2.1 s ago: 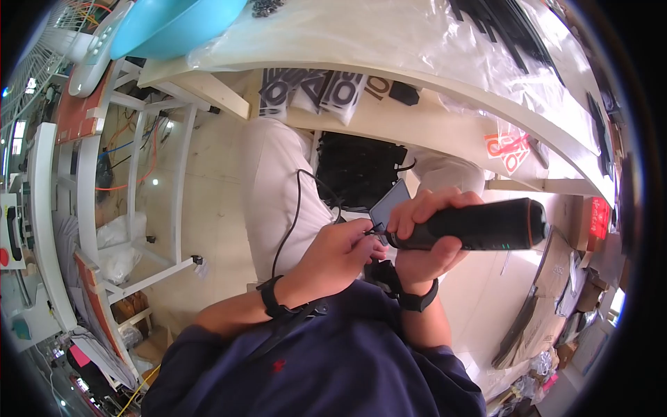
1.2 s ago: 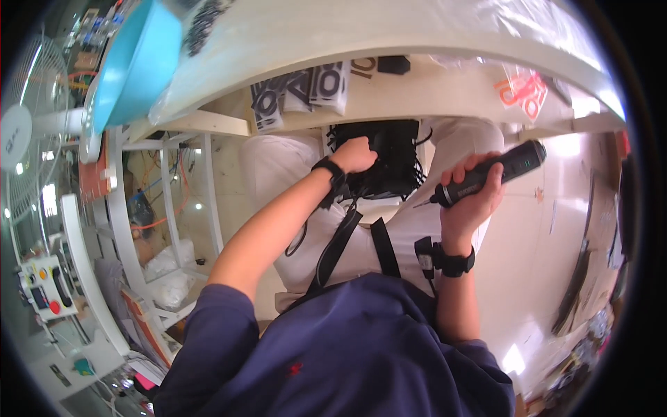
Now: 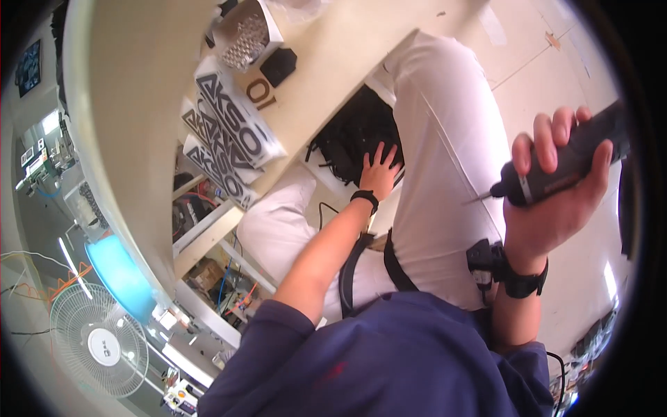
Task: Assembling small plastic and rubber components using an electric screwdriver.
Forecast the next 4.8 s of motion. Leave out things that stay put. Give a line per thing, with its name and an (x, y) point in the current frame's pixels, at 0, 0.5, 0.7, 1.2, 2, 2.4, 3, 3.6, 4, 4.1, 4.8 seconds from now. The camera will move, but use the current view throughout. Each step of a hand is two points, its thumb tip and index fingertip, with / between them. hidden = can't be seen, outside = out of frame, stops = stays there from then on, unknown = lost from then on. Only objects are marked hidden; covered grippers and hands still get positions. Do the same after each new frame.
black electric screwdriver: (558, 164) (544, 191) (539, 186) (506, 218) (499, 364) (530, 347) (470, 390) (299, 294) (397, 301) (390, 298) (153, 259)
left hand: (394, 175)/(400, 165) (324, 111)/(324, 107) (403, 154)/(391, 142) (399, 180)/(398, 168) (337, 159)/(334, 153) (315, 217)/(307, 195) (300, 253)/(294, 228) (350, 300)/(332, 264) (394, 317)/(384, 268) (397, 314)/(390, 271) (196, 287)/(212, 255)
right hand: (607, 152)/(575, 107) (614, 186)/(574, 116) (608, 186)/(564, 115) (612, 192)/(538, 97) unknown

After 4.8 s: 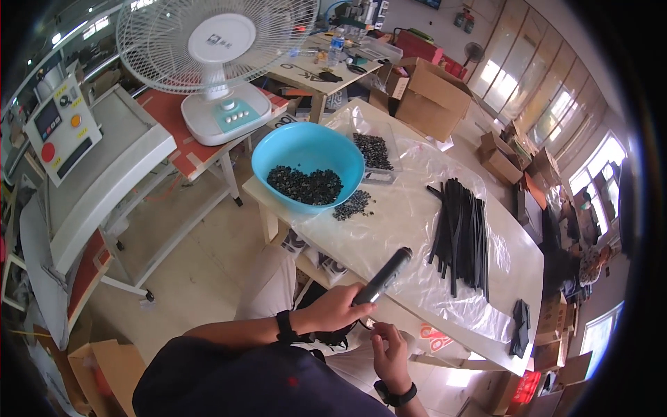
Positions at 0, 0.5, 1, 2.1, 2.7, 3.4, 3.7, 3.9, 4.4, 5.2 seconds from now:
black electric screwdriver: (381, 279) (390, 242) (389, 251) stops
flat black luggage tag: hidden hidden (523, 329) (333, 309) (342, 312) (332, 318) (323, 316) (327, 314) (354, 344) (331, 380)
black rubber strap: hidden hidden hidden hidden hidden hidden hidden hidden (385, 316) (372, 377)
left hand: (374, 307)/(364, 300) (385, 261)/(374, 243) (350, 305)/(350, 304) (328, 316)/(319, 322) (332, 318)/(322, 319) (324, 317)/(331, 308) (325, 306)/(332, 295) (332, 303)/(336, 295) (360, 344)/(385, 328) (336, 382)/(352, 379)
right hand: (375, 336)/(376, 327) (473, 333)/(480, 330) (523, 332)/(526, 333) (319, 386)/(296, 378) (337, 356)/(337, 356) (423, 312)/(419, 302) (430, 261)/(432, 256) (430, 267)/(433, 265) (378, 384)/(383, 379) (394, 397)/(390, 395)

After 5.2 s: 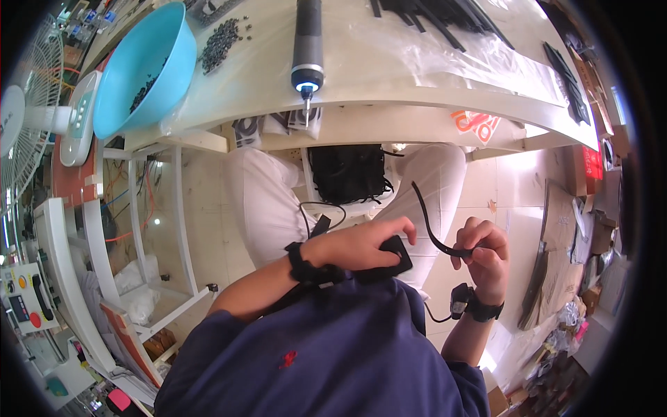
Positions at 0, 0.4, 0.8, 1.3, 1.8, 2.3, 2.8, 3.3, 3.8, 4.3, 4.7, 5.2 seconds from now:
flat black luggage tag: (384, 261) (366, 255) (349, 250) (334, 266) (343, 266) (347, 262) (344, 256) (339, 258) (333, 263) (332, 255) (317, 243) (286, 255)
black rubber strap: (430, 234) (384, 248) (413, 300) (339, 205) (374, 216) (375, 208) (371, 210) (371, 213) (362, 217) (364, 205) (333, 177) (290, 191)
left hand: (392, 261)/(410, 243) (310, 306)/(339, 301) (346, 275)/(374, 263) (345, 256)/(360, 247) (343, 271)/(345, 214) (348, 267)/(350, 212) (344, 260)/(344, 211) (342, 261)/(343, 247) (342, 255)/(342, 253) (342, 247)/(343, 242) (321, 233)/(321, 227) (289, 237)/(288, 232)
right hand: (476, 251)/(469, 248) (436, 264)/(427, 254) (425, 294)/(414, 275) (364, 262)/(359, 243) (363, 224)/(368, 227) (360, 228)/(363, 229) (355, 230)/(359, 232) (358, 236)/(350, 239) (350, 244)/(347, 238) (351, 237)/(353, 237) (343, 217)/(341, 210) (254, 16)/(254, 12)

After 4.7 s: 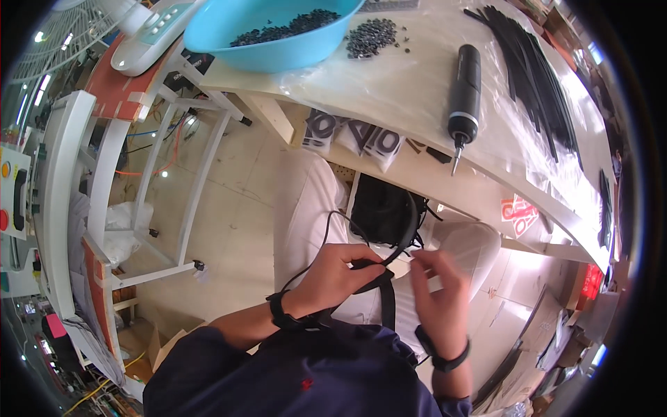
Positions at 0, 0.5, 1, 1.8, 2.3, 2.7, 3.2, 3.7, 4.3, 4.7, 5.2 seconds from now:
flat black luggage tag: (370, 278) (336, 279) (337, 272) (353, 337) (347, 345) (343, 345) (335, 338) (335, 335) (324, 339) (326, 334) (325, 331)
black rubber strap: (413, 221) (368, 218) (363, 208) (396, 264) (394, 270) (390, 264) (377, 253) (381, 251) (365, 269) (368, 263) (374, 271)
small black screw post: hidden hidden hidden hidden hidden hidden (354, 302) (349, 301) (341, 308) (344, 308) hidden
left hand: (380, 270)/(379, 264) (349, 263)/(347, 257) (347, 252)/(349, 245) (353, 300)/(368, 287) (355, 295)/(374, 278) (337, 279)/(377, 273) (347, 284)/(376, 273) (343, 291)/(378, 271) (334, 287)/(370, 274) (333, 292)/(373, 271) (322, 298)/(366, 284)
right hand: (416, 264)/(418, 257) (425, 36)/(423, 33) (434, 50)/(431, 46) (385, 301)/(386, 297) (374, 304)/(359, 303) (366, 298)/(359, 299) (364, 298)/(358, 303) (359, 296)/(354, 299) (352, 308)/(350, 309) (353, 305)/(356, 301) (352, 307)/(348, 289)

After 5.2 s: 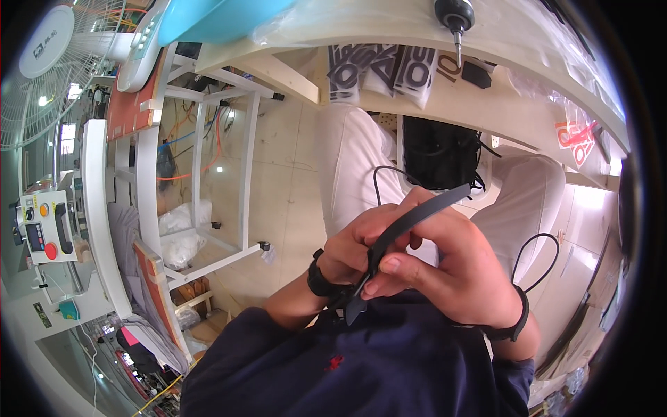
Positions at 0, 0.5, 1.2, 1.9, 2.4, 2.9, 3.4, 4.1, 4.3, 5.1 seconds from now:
flat black luggage tag: (357, 298) (368, 304) (381, 316) (376, 308) (374, 302) (377, 304) (395, 269) (372, 218) (358, 218) (355, 230)
black rubber strap: (411, 218) (456, 259) (459, 309) (461, 291) (472, 281) (473, 286) (475, 238) (364, 130) (355, 131) (334, 143)
left hand: (352, 258)/(408, 236) (384, 262)/(386, 242) (399, 298)/(396, 266) (380, 284)/(395, 263) (388, 278)/(427, 273) (404, 287)/(441, 268) (403, 254)/(422, 247) (363, 191)/(373, 182) (356, 194)/(361, 187) (356, 193)/(355, 192)
right hand: (386, 266)/(378, 244) (398, 269)/(392, 254) (404, 306)/(422, 290) (398, 285)/(411, 271) (412, 287)/(416, 271) (409, 289)/(422, 272) (412, 236)/(404, 195) outside outside (372, 98)/(344, 88)

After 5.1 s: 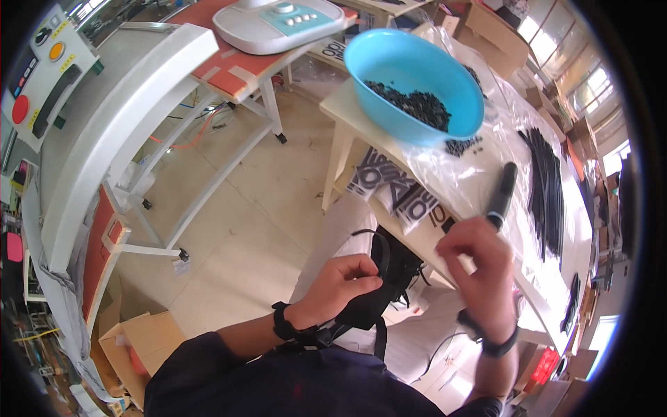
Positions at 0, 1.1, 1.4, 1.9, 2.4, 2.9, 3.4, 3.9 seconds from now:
black rubber strap: (381, 243) (420, 275) (421, 277) (427, 275) (423, 279) (419, 273) (417, 268) (417, 266)
small black screw: hidden hidden hidden hidden (426, 316) (425, 309) (423, 302) (424, 301)
left hand: (378, 283)/(377, 282) (418, 317)/(428, 312) (418, 319)/(430, 313) (417, 316)/(432, 308) (414, 316)/(425, 311) (413, 309)/(422, 306) (414, 302)/(421, 298) (413, 300)/(420, 296)
right hand: (450, 251)/(448, 241) (422, 320)/(435, 317) (423, 321)/(437, 318) (423, 320)/(435, 318) (421, 315)/(431, 316) (428, 308)/(427, 312) (425, 304)/(433, 301) (423, 303)/(431, 300)

